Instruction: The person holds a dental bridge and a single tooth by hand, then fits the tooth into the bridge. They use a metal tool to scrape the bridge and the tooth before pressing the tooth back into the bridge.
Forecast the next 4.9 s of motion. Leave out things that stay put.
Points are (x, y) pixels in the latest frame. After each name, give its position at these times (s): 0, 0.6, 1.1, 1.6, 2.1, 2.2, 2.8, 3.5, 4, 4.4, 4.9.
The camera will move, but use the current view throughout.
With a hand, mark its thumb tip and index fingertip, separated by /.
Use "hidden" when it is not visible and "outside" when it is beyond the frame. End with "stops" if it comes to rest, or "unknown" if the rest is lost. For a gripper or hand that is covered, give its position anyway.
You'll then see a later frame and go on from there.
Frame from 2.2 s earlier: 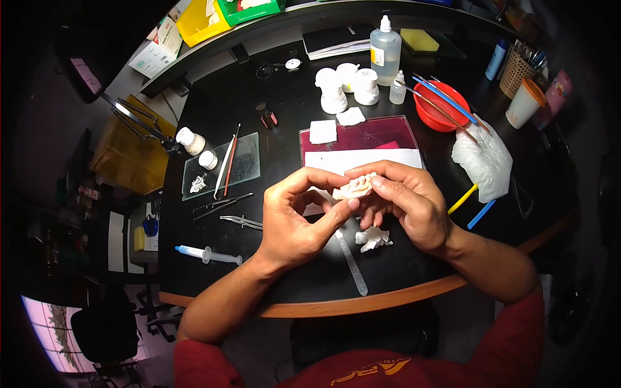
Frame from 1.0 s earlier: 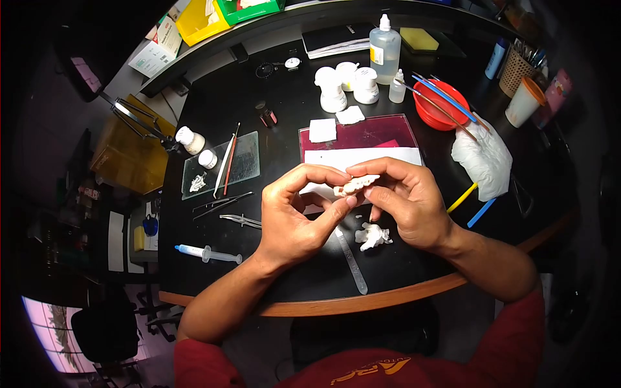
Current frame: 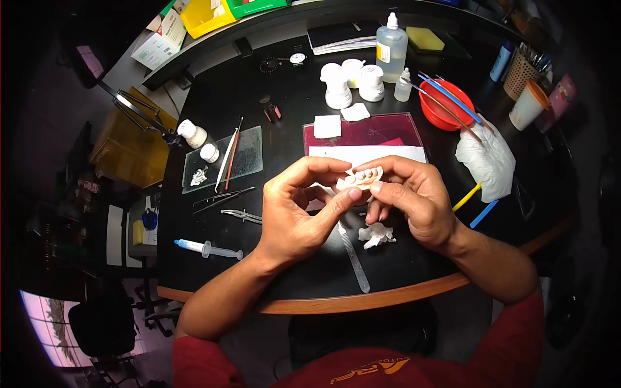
dental bridge model with white teeth: (360, 179) (361, 180) (361, 180) (361, 181) (361, 183) (362, 183) (365, 187) (332, 162) (349, 185) (348, 184) (311, 161)
left hand: (357, 191)/(351, 172) (356, 194)/(354, 174) (357, 193)/(353, 174) (359, 196)/(351, 179) (358, 198)/(349, 174) (358, 199)/(349, 174) (357, 204)/(353, 184) (318, 160)/(324, 136) (339, 181)/(351, 150) (345, 186)/(352, 150) (307, 157)/(308, 129)
right hand: (377, 184)/(356, 178) (377, 184)/(356, 180) (376, 184)/(356, 181) (377, 186)/(356, 179) (377, 190)/(353, 175) (377, 190)/(353, 175) (376, 191)/(351, 173) (379, 180)/(367, 172) (359, 213)/(357, 196) (358, 210)/(357, 192) (366, 256)/(345, 253)

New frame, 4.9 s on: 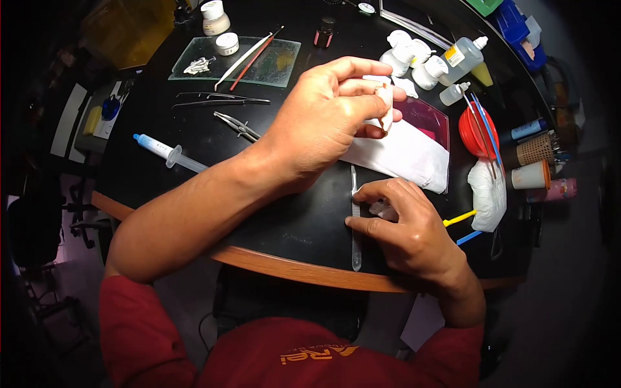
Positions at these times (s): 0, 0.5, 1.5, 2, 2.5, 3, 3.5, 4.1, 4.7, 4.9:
dental bridge model with white teeth: (384, 107) (393, 120) (398, 122) (402, 114) (402, 146) (402, 141) (400, 137) (389, 100) hidden hidden
metal scalpel: (355, 215) (357, 221) (376, 208) (404, 225) (450, 200) (451, 199) (433, 195) (402, 200) (405, 178) (407, 175)
left hand: (397, 101)/(392, 74) (396, 127)/(399, 98) (408, 117)/(409, 86) (414, 128)/(415, 89) (415, 162)/(418, 125) (415, 159)/(417, 123) (414, 153)/(414, 113) (405, 115)/(401, 79) (373, 155)/(384, 161) (385, 193)/(369, 185)
right hand: (376, 233)/(358, 222) (371, 255)/(357, 250) (388, 223)/(391, 214) (411, 241)/(422, 222) (464, 201)/(452, 171) (466, 173)/(456, 146) (440, 194)/(417, 153) (416, 195)/(395, 160) (422, 178)/(409, 156) (426, 176)/(415, 151)

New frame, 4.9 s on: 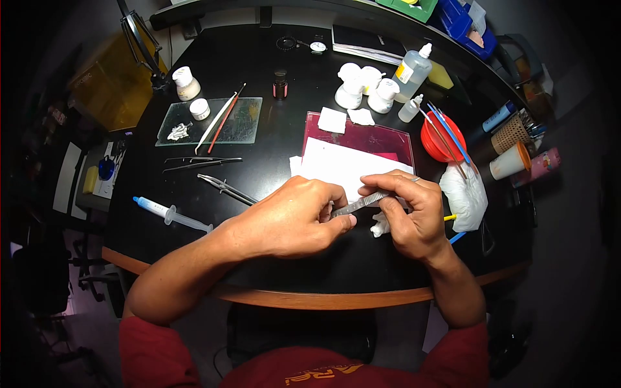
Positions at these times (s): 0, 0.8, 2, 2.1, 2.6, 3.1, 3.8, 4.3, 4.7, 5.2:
dental bridge model with white teeth: hidden (336, 191) (352, 189) (352, 190) (352, 192) (351, 194) (352, 194) (353, 193) stops
metal scalpel: (367, 201) (433, 195) (412, 216) (412, 218) (407, 223) stops
left hand: (347, 221)/(334, 217) (337, 208)/(359, 182) (364, 212)/(372, 166) (363, 214)/(371, 167) (363, 216)/(370, 168) (362, 217)/(370, 169) (363, 218)/(369, 169) (363, 218)/(370, 170) (361, 217)/(369, 170) (365, 213)/(374, 170)
right hand: (384, 197)/(366, 179) (426, 178)/(421, 173) (379, 204)/(391, 198) (379, 204)/(392, 200) (375, 205)/(387, 204) (373, 206)/(387, 206) (375, 206)/(388, 206) (375, 206)/(389, 205) (376, 207)/(388, 205) (383, 205)/(395, 203)

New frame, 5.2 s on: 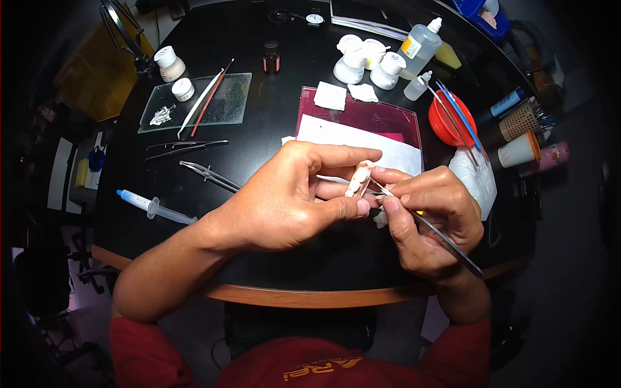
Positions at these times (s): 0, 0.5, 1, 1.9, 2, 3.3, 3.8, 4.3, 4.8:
dental bridge model with white teeth: (359, 180) (343, 143) (345, 149) (350, 159) (350, 162) (353, 168) (352, 171) (356, 177) (362, 190)
metal scalpel: (422, 221) (419, 222) (338, 272) (339, 258) stops
left hand: (369, 207)/(380, 154) (360, 170)/(361, 121) (364, 175)/(363, 128) (364, 182)/(363, 139) (361, 187)/(362, 139) (363, 189)/(367, 151) (362, 194)/(366, 151) (367, 200)/(372, 158) (371, 214)/(381, 173)
right hand: (390, 198)/(405, 197) (395, 192)/(399, 191) (342, 268)/(328, 252) (479, 373)/(464, 350) (479, 368)/(461, 344) (471, 361)/(457, 341) (470, 364)/(459, 348) (479, 308)/(461, 310) (376, 195)/(385, 179)

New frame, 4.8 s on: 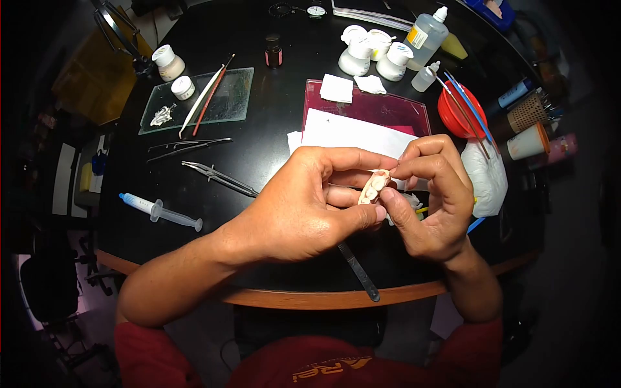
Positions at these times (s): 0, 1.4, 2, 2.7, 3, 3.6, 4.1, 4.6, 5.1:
dental bridge model with white teeth: (375, 187) (378, 194) (376, 197) (376, 177) (371, 161) (362, 145) (365, 161) (363, 169) (365, 171)
left hand: (385, 212)/(393, 169) (384, 222)/(405, 173) (380, 224)/(407, 170) (382, 199)/(396, 154) (386, 185)/(387, 139) (373, 174)/(376, 122) (375, 189)/(383, 141) (379, 198)/(387, 146) (381, 205)/(387, 149)
right hand: (388, 192)/(398, 175) (388, 198)/(400, 178) (389, 200)/(402, 182) (399, 182)/(409, 172) (472, 266)/(457, 240) outside unknown

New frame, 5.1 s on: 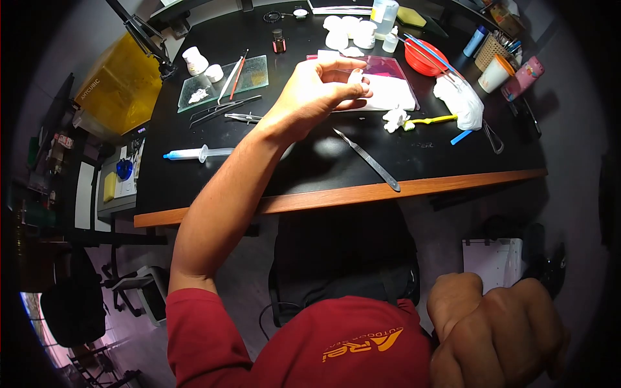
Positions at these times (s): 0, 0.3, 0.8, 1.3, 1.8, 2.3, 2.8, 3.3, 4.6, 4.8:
left hand: (369, 89)/(366, 68) (371, 91)/(366, 68) (371, 92)/(368, 68) (371, 93)/(368, 70) (371, 95)/(369, 72) (372, 96)/(370, 73) (371, 96)/(370, 73) (371, 96)/(369, 73) (374, 98)/(372, 79) (375, 98)/(372, 78)

